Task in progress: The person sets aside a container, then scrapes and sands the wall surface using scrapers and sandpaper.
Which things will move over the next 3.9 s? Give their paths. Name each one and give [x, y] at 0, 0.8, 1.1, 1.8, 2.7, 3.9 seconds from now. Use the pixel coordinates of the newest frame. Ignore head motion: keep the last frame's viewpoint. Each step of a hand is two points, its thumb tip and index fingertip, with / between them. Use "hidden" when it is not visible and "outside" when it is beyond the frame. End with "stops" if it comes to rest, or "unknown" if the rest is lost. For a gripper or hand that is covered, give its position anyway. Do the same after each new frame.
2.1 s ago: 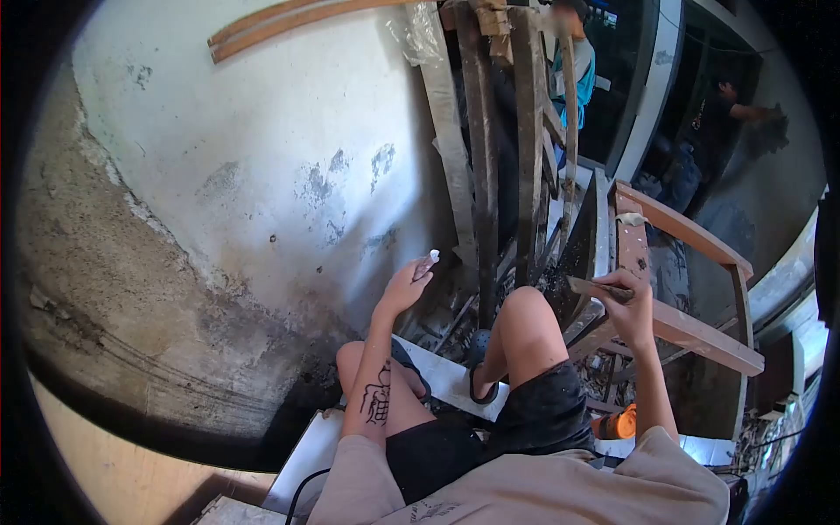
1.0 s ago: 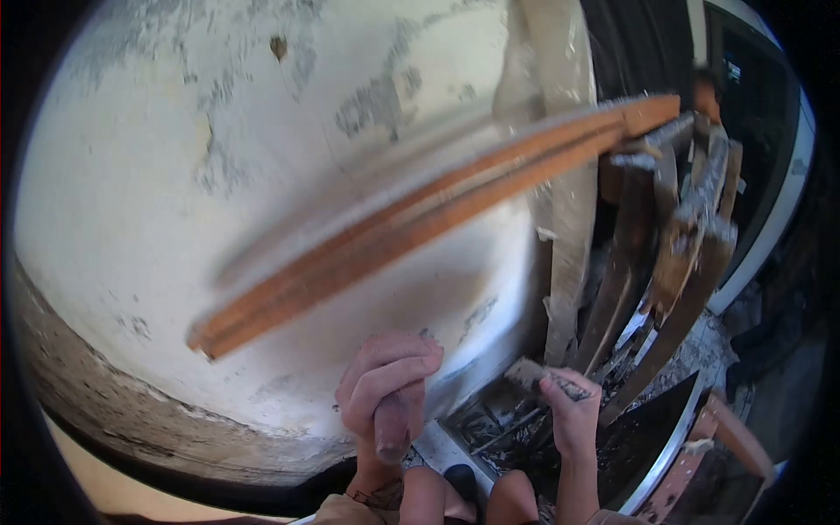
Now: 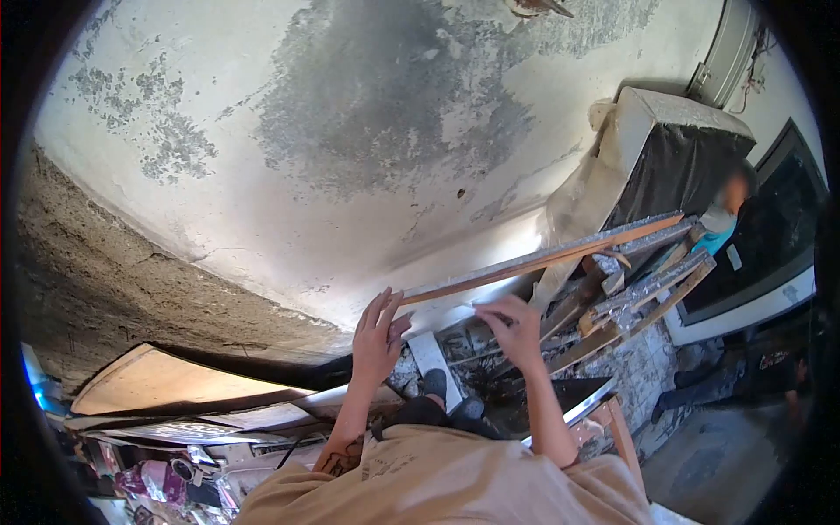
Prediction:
flat metal scraper: [488, 310] [435, 193] [397, 204] [438, 202] [497, 300] outside
rolled reddish sandpaper: [396, 339] [400, 329] [401, 327] [401, 326] [377, 311] [357, 311]
left hand: [396, 333]/[402, 297] [394, 332]/[394, 291] [394, 334]/[394, 293] [393, 333]/[393, 293] [375, 314]/[381, 293] [360, 316]/[363, 297]
right hand: [486, 314]/[481, 303] [441, 195]/[433, 189] [427, 201]/[412, 192] [443, 206]/[432, 198] [490, 304]/[486, 293] outside

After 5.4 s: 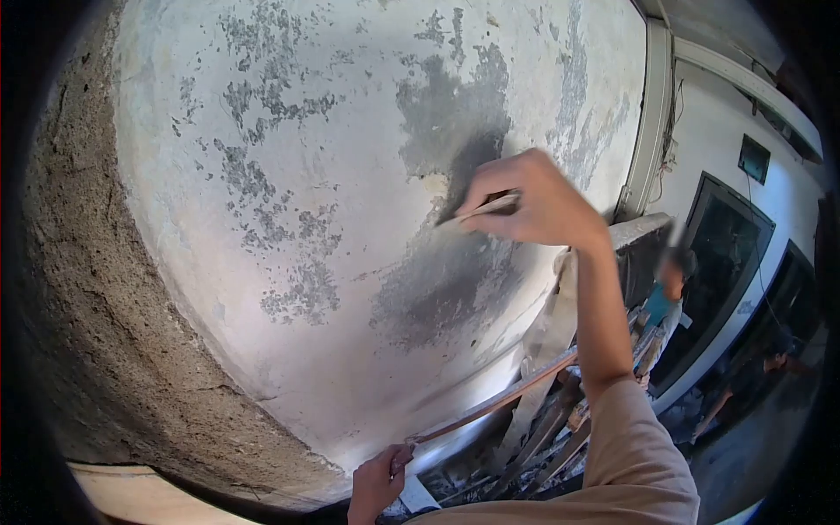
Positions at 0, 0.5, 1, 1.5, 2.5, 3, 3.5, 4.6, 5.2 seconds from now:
flat metal scraper: [478, 210] [472, 208] [514, 185] [527, 179] [534, 178] [517, 193] [520, 182] [469, 210] [489, 205]
rolled reddish sandpaper: [400, 459] [393, 468] [392, 473] [388, 468] [393, 467] [398, 462] [409, 460] [439, 475] [430, 476]
left hand: [402, 467]/[404, 449] [396, 471]/[398, 457] [402, 475]/[404, 463] [402, 470]/[403, 460] [410, 468]/[414, 456] [412, 465]/[415, 452] [424, 463]/[427, 452] [449, 477]/[451, 466] [442, 480]/[443, 467]
right hand: [478, 218]/[475, 212] [466, 220]/[465, 212] [502, 203]/[500, 192] [496, 204]/[493, 193] [522, 188]/[521, 176] [506, 201]/[504, 191] [492, 198]/[492, 185] [469, 220]/[471, 210] [483, 219]/[482, 209]

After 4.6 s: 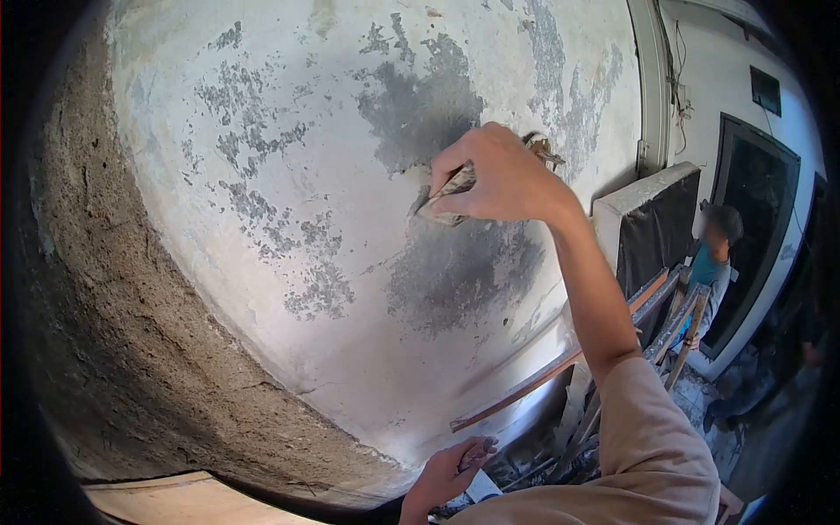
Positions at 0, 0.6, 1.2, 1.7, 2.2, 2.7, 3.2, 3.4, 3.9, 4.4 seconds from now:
flat metal scraper: [446, 193] [461, 185] [444, 193] [433, 210] [429, 221] [438, 209] [433, 253] [433, 258] [427, 256] [469, 263]
rolled reddish sandpaper: [474, 455] [464, 457] [462, 455] [463, 456] [463, 458] [467, 456] [434, 463] [432, 463] [445, 462] [439, 469]
left hand: [483, 456]/[487, 446] [476, 460]/[478, 447] [469, 458]/[472, 446] [472, 459]/[474, 446] [473, 462]/[474, 449] [474, 460]/[476, 448] [440, 467]/[440, 455] [439, 465]/[439, 453] [453, 467]/[451, 450] [447, 477]/[443, 453]
right hand: [446, 202]/[449, 192] [457, 199]/[457, 189] [437, 206]/[440, 196] [443, 215]/[434, 211] [426, 229]/[429, 218] [443, 218]/[443, 209] [455, 280]/[436, 271] [441, 288]/[426, 276] [435, 280]/[417, 271] [477, 260]/[474, 239]

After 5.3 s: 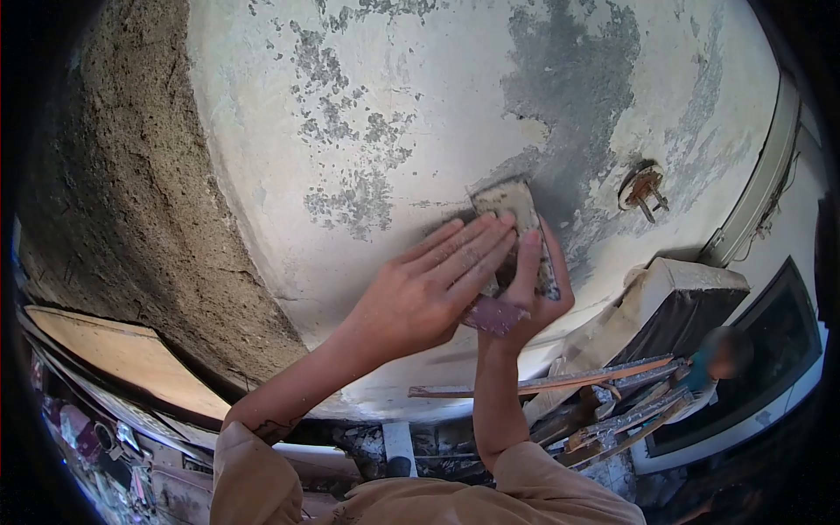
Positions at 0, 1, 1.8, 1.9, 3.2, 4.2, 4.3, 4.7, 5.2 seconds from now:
flat metal scraper: [514, 230] [535, 241] [520, 214] [522, 208] [496, 405] [562, 25] outside [557, 39] [547, 44]
rolled reddish sandpaper: [493, 315] [498, 324] [431, 422] [428, 431] [435, 443] [389, 433] [394, 435] stops
left hand: [461, 290]/[510, 234] [464, 315]/[523, 253] [445, 409]/[471, 382] [442, 418]/[467, 393] [462, 446]/[454, 433] [411, 438]/[415, 430] stops
right hand: [533, 231]/[530, 217] [548, 238]/[547, 220] [500, 249]/[504, 213] [501, 239]/[507, 205] [504, 413]/[510, 404] [573, 29]/outside [589, 19]/outside [571, 41]/[563, 0] [579, 34]/outside

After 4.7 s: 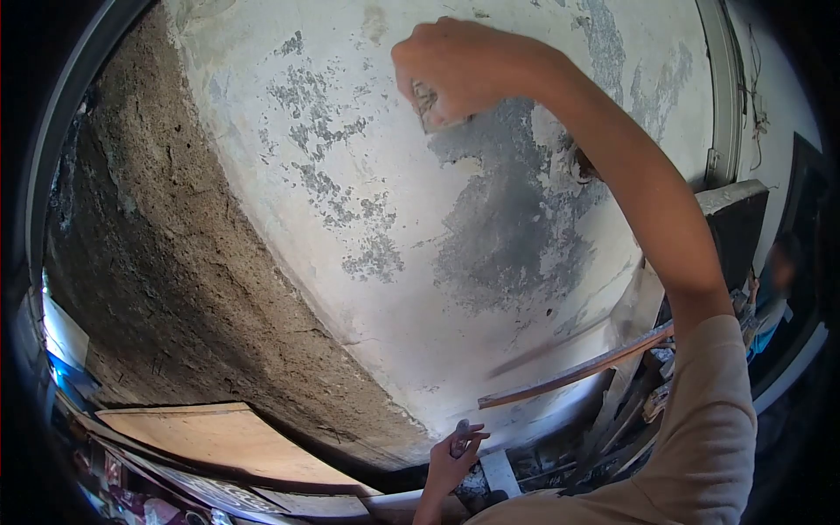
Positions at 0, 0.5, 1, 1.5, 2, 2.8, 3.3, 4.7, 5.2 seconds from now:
flat metal scraper: [434, 108] [433, 112] [426, 100] [431, 91] [429, 107] [419, 84] [418, 107] [653, 425] [667, 420]
rolled reddish sandpaper: [461, 438] [464, 439] [466, 436] [465, 435] [460, 438] [455, 435] [460, 435] [602, 409] [612, 428]
left hand: [479, 437]/[479, 428] [480, 438]/[483, 430] [483, 437]/[483, 428] [483, 435]/[484, 430] [478, 437]/[480, 431] [475, 434]/[476, 425] [478, 434]/[480, 426] [607, 414]/[607, 396] [618, 434]/[604, 401]
right hand: [444, 102]/[425, 80] [450, 92]/[419, 79] [434, 72]/[428, 67] [436, 79]/[442, 78] [427, 67]/[437, 74] [435, 65]/[428, 67] [425, 99]/[406, 89] [653, 420]/[652, 403] [671, 418]/[669, 416]

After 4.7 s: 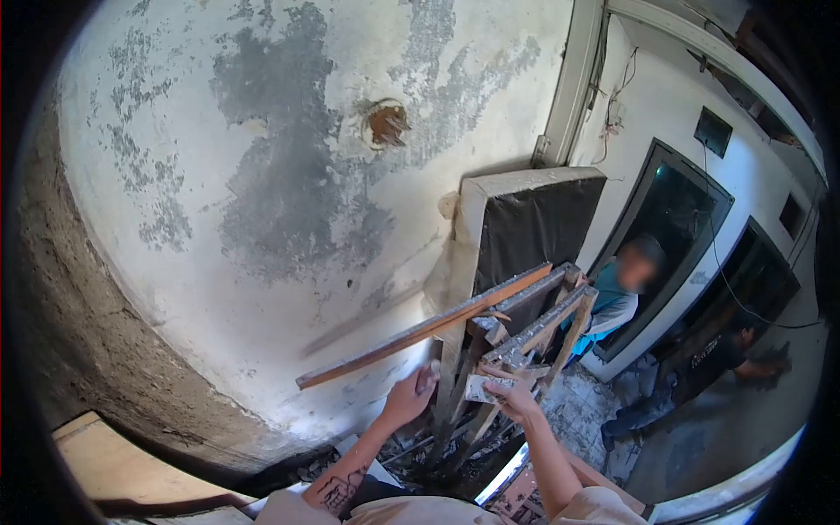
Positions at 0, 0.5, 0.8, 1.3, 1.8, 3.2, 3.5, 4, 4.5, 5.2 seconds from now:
flat metal scraper: [488, 388] [505, 383] [456, 378] [473, 243] [449, 60] [430, 44] [478, 23] [457, 26] [456, 17] [445, 80]
rolled reddish sandpaper: [427, 378] [441, 396] [412, 412] [319, 398] [341, 420] [305, 397] [307, 406] [303, 402] [301, 412] [286, 417]
left hand: [433, 382]/[428, 365] [450, 400]/[425, 369] [421, 415]/[413, 403] [345, 403]/[347, 382] [359, 423]/[367, 413] [320, 403]/[329, 392] [321, 413]/[331, 402] [316, 409]/[324, 399] [317, 417]/[325, 404] [302, 424]/[310, 412]
right hand: [486, 383]/[482, 367] [509, 381]/[505, 379] [467, 369]/[463, 362] [473, 244]/[479, 232] [448, 78]/[456, 50] [440, 40]/[443, 42] [483, 18]/[481, 15] [463, 22]/[461, 23] [456, 12]/[454, 13] [447, 81]/[449, 74]

